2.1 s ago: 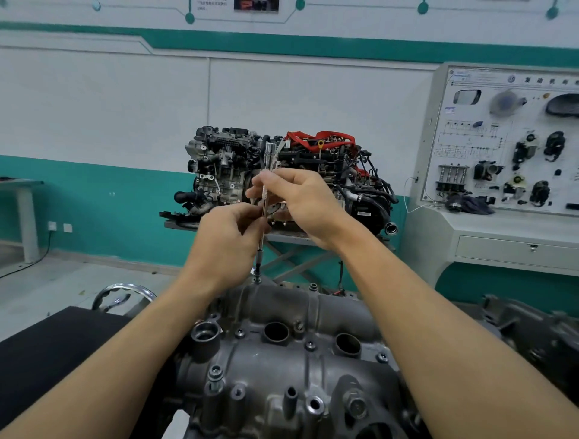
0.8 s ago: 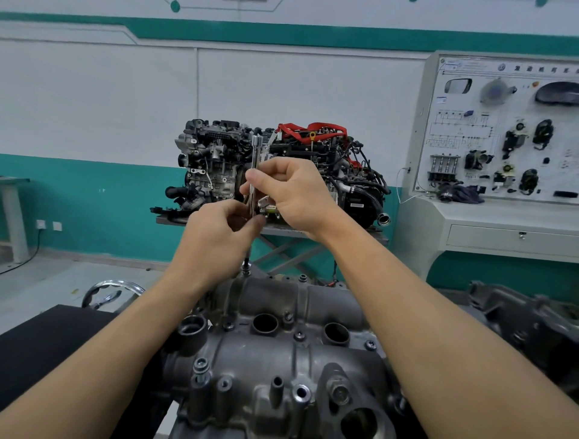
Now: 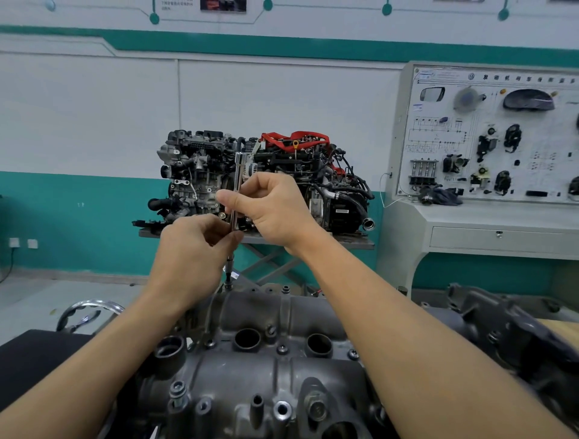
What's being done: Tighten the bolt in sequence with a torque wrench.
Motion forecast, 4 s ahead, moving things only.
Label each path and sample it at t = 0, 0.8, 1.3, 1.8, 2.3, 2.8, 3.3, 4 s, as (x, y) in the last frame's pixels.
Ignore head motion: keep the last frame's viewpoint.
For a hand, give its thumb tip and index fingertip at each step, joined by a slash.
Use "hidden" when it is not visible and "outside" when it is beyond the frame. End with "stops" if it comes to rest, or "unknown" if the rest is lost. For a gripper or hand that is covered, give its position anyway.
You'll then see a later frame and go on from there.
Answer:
chrome socket extension bar with bit: (233, 220) (235, 221) (227, 219) (228, 220) (230, 220) (231, 222) (235, 224) (213, 230)
left hand: (241, 230)/(237, 239) (233, 229)/(243, 239) (234, 229)/(236, 236) (237, 235)/(236, 246) (239, 239)/(239, 248) (242, 238)/(238, 249) (239, 239)/(239, 253) (220, 253)/(239, 250)
right hand: (219, 197)/(239, 203) (229, 197)/(219, 206) (219, 201)/(221, 205) (223, 193)/(224, 200) (223, 195)/(229, 203) (223, 196)/(224, 214) (225, 189)/(228, 216) (214, 202)/(202, 214)

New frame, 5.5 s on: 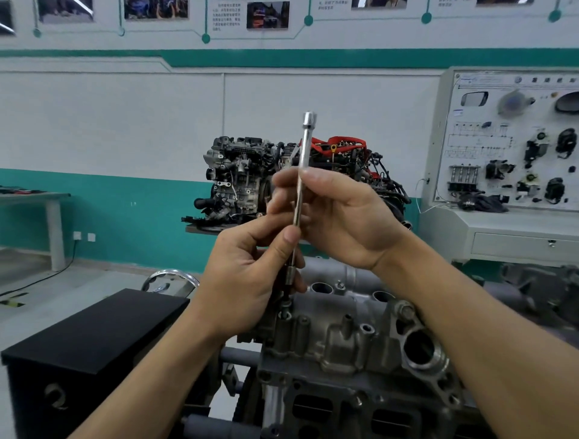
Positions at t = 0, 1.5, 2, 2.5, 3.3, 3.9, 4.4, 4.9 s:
left hand: (296, 226)/(313, 223) (296, 228)/(307, 250) (297, 237)/(304, 255) (304, 240)/(301, 253) (297, 227)/(313, 254) (293, 231)/(313, 252) (295, 234)/(305, 258) (298, 234)/(303, 256)
right hand: (296, 176)/(272, 185) (309, 161)/(280, 172) (287, 163)/(290, 181) (287, 175)/(281, 199) (309, 167)/(280, 179) (303, 172)/(282, 182) stops

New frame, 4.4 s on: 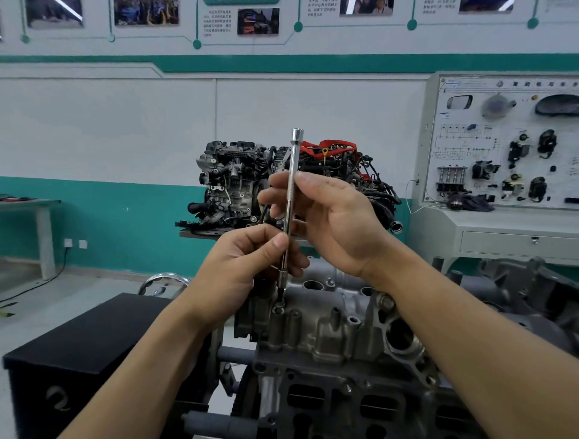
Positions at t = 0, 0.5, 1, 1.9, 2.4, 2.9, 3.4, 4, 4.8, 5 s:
chrome socket extension bar with bit: (289, 215) (284, 215) (292, 217) (287, 216) (289, 219) (291, 217) (291, 220) (293, 220) (279, 219) (276, 218)
left hand: (286, 235)/(296, 257) (288, 235)/(294, 256) (289, 248)/(289, 254) (282, 236)/(299, 246) (287, 238)/(299, 252) (286, 235)/(299, 255) (287, 238)/(299, 254) (284, 235)/(299, 254) (284, 243)/(296, 257) (282, 239)/(294, 254)
right hand: (296, 176)/(272, 187) (293, 177)/(270, 185) (280, 188)/(296, 199) (293, 178)/(273, 189) (299, 171)/(274, 186) (302, 167)/(277, 182) (304, 169)/(278, 186) (305, 169)/(275, 189) (277, 181)/(268, 202) (266, 178)/(269, 212)

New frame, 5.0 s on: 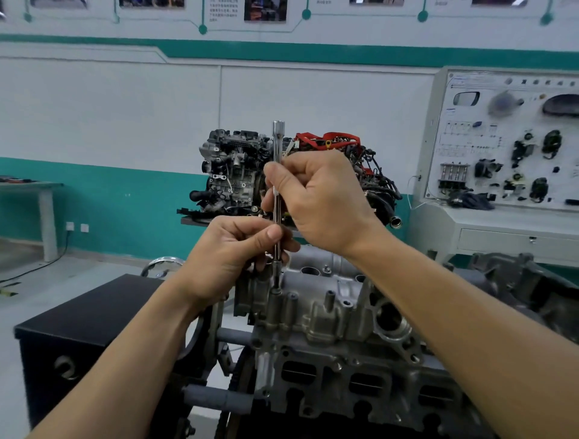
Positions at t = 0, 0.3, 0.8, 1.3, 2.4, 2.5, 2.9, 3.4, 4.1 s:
chrome socket extension bar with bit: (277, 205) (291, 199) (449, 214) (440, 218) (444, 221) stops
left hand: (282, 225)/(292, 239) (291, 218)/(301, 229) (455, 232)/(434, 250) (440, 238)/(435, 251) (455, 246)/(431, 241) (451, 246)/(434, 249) (470, 234)/(445, 243) (458, 230)/(452, 250) (437, 247)/(447, 258)
right hand: (269, 166)/(271, 199) (292, 152)/(284, 183) (448, 160)/(433, 183) (447, 167)/(429, 187) (427, 184)/(456, 191) (424, 187)/(438, 190) (441, 181)/(449, 193) (448, 184)/(440, 187) (458, 190)/(444, 189)

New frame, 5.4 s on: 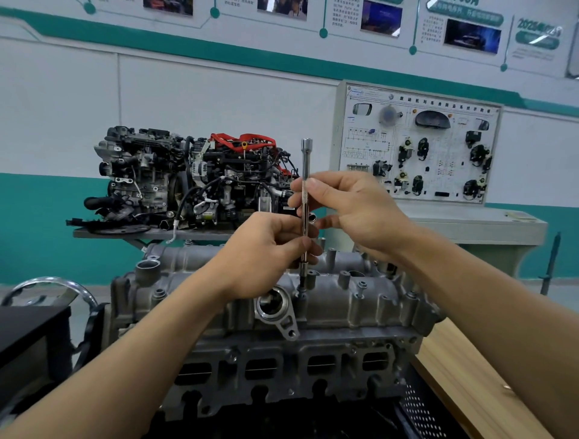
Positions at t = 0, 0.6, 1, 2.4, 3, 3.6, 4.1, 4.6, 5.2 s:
chrome socket extension bar with bit: (305, 215) (308, 214) (312, 217) (313, 218) (313, 219) (316, 220) (313, 220) (309, 220) (326, 206)
left hand: (305, 240)/(317, 240) (308, 242)/(326, 233) (317, 243)/(321, 238) (326, 246)/(313, 253) (324, 235)/(306, 251) (323, 236)/(314, 248) (330, 235)/(309, 258) (320, 237)/(307, 254) (342, 227)/(336, 235)
right hand: (304, 182)/(291, 191) (309, 186)/(302, 191) (308, 185)/(305, 188) (297, 188)/(320, 214) (296, 198)/(317, 209) (302, 195)/(321, 210) (313, 199)/(311, 213) (307, 195)/(306, 213) (324, 183)/(319, 192)

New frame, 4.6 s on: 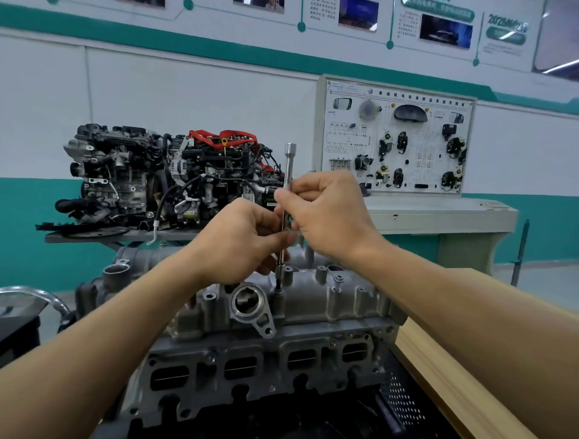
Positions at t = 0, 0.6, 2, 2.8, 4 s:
chrome socket extension bar with bit: (284, 216) (299, 202) (353, 207) (352, 210) (350, 212)
left hand: (295, 233)/(283, 251) (314, 222)/(310, 231) (355, 237)/(355, 236) (366, 229)/(348, 233) (353, 227)/(344, 239)
right hand: (280, 191)/(281, 210) (296, 178)/(291, 188) (349, 185)/(347, 195) (339, 189)/(358, 192) (350, 181)/(342, 194)

